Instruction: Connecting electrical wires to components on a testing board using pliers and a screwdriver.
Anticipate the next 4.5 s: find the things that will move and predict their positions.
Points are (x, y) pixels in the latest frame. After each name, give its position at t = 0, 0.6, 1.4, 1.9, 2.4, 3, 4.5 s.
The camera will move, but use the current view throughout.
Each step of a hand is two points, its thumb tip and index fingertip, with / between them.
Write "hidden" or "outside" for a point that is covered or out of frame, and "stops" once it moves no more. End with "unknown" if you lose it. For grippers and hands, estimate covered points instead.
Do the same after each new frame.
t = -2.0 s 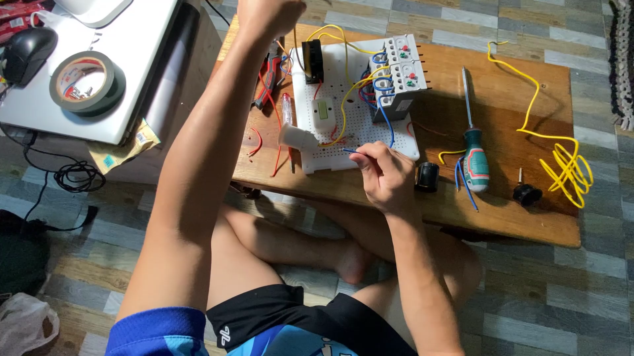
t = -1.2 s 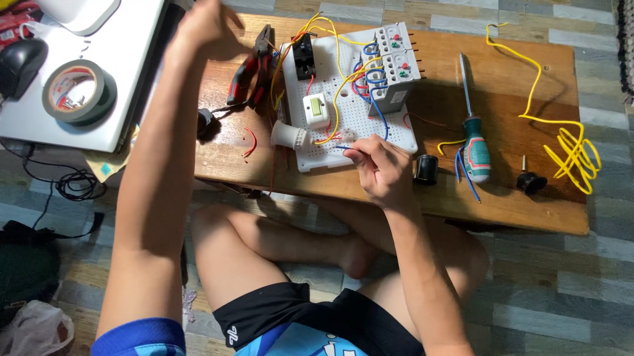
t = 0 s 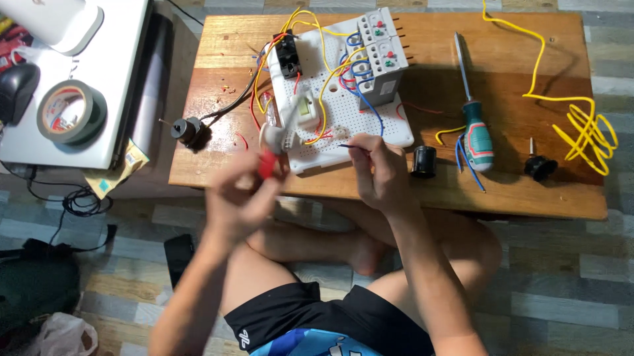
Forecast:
red and black pliers: (271, 156) (322, 173) (311, 173) (270, 206) (305, 245) (309, 178) (322, 173)
left hand: (279, 173)/(278, 184) (318, 184)/(305, 196) (314, 187)/(297, 197) (285, 233)/(282, 223) (293, 281)/(322, 222) (308, 197)/(292, 212) (314, 187)/(305, 197)
right hand: (355, 149)/(347, 149) (354, 163)/(349, 168) (361, 162)/(350, 163) (363, 155)/(353, 157) (351, 150)/(352, 152) (355, 157)/(347, 158) (360, 160)/(351, 163)

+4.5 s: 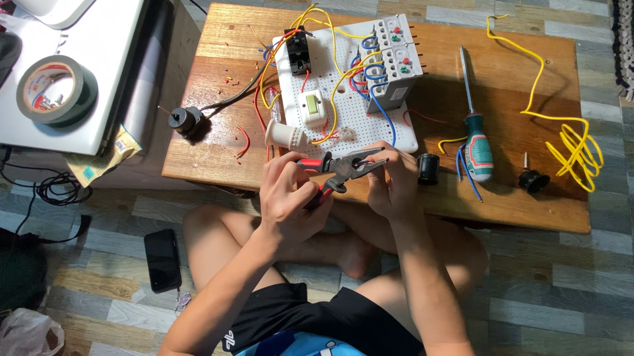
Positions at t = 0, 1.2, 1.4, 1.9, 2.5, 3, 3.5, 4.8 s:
red and black pliers: (335, 172) (334, 171) (333, 170) (332, 170) (225, 147) (226, 139) (244, 142) (233, 139)
left hand: (322, 185)/(314, 195) (320, 184)/(308, 178) (322, 192)/(320, 146) (323, 197)/(324, 168) (224, 176)/(232, 156) (210, 159)/(209, 151) (226, 167)/(222, 163) (227, 167)/(220, 168)
right hand: (373, 162)/(362, 164) (370, 161)/(360, 162) (368, 159)/(356, 162) (368, 157)/(360, 164) (359, 154)/(351, 155) (360, 152)/(350, 154) (363, 151)/(354, 155) (363, 150)/(357, 154)

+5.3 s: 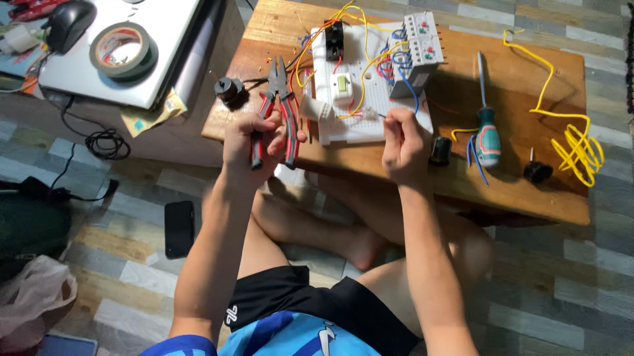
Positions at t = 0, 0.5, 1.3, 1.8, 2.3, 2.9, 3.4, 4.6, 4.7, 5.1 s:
red and black pliers: (277, 104) (272, 109) (267, 106) (307, 136) (325, 152) (342, 156) (342, 159) stops
long blue wire: (415, 98) (416, 111) (411, 117) (401, 118) (399, 125) (392, 130) (395, 136) (393, 138) (392, 139) (392, 133)
left hand: (270, 127)/(260, 117) (282, 130)/(274, 147) (264, 134)/(250, 136) (307, 170)/(301, 174) (339, 172)/(318, 183) (341, 165)/(322, 174) (340, 167)/(322, 174) (338, 169)/(329, 171) stops
right hand: (389, 117)/(385, 122) (388, 123)/(383, 128) (377, 130)/(374, 132) (370, 134)/(365, 138) (374, 144)/(365, 146) (368, 156)/(364, 160) (371, 161)/(368, 167) (370, 163)/(365, 168) (370, 163)/(365, 167) (371, 157)/(367, 164)

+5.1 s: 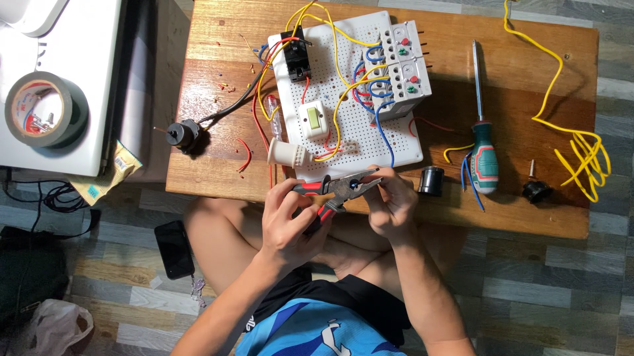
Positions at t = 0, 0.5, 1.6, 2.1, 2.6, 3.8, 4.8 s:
left hand: (329, 207)/(319, 212) (331, 209)/(320, 212) (317, 212)/(313, 217) (327, 216)/(316, 222) (329, 221)/(320, 227) (317, 212)/(315, 222) (317, 218)/(308, 222)
right hand: (367, 184)/(362, 189) (368, 182)/(363, 189) (357, 186)/(352, 190) (353, 191)/(355, 187) (353, 190)/(354, 184) (365, 188)/(360, 192) (357, 201)/(350, 206)

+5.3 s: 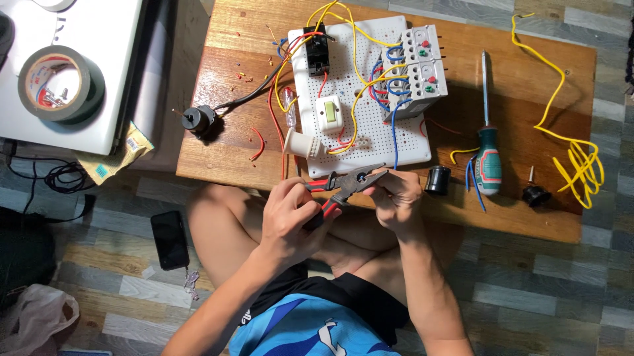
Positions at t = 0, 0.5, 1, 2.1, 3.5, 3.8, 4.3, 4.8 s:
red and black pliers: (337, 191) (319, 176) (236, 130) (325, 187) (254, 110) stops
left hand: (335, 206)/(317, 215) (324, 202)/(303, 214) (251, 168)/(228, 182) (325, 204)/(307, 215) (275, 134)/(255, 127) (297, 168)/(304, 158) (332, 170)/(336, 182) (342, 182)/(348, 187)
right hand: (363, 187)/(367, 196) (371, 173)/(358, 177) (369, 164)/(356, 161) (369, 177)/(357, 169) (359, 165)/(355, 161) (357, 165)/(352, 165) (357, 168)/(351, 171) (354, 176)/(346, 178)

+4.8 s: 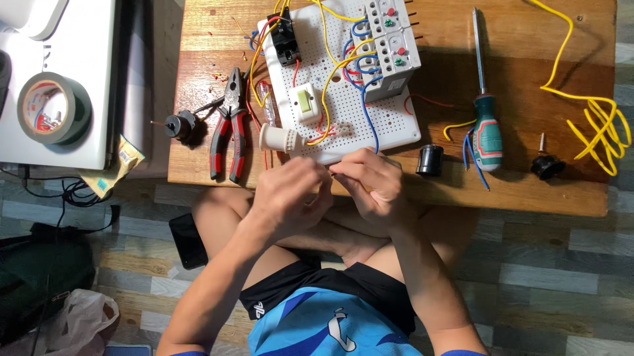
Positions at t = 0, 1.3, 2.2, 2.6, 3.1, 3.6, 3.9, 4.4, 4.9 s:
left hand: (325, 178)/(332, 182) (325, 171)/(330, 182) (320, 164)/(327, 178) (333, 175)/(328, 178) (329, 175)/(331, 181) (327, 176)/(331, 183) (328, 174)/(331, 173) (331, 177)/(329, 179) (323, 169)/(327, 171)

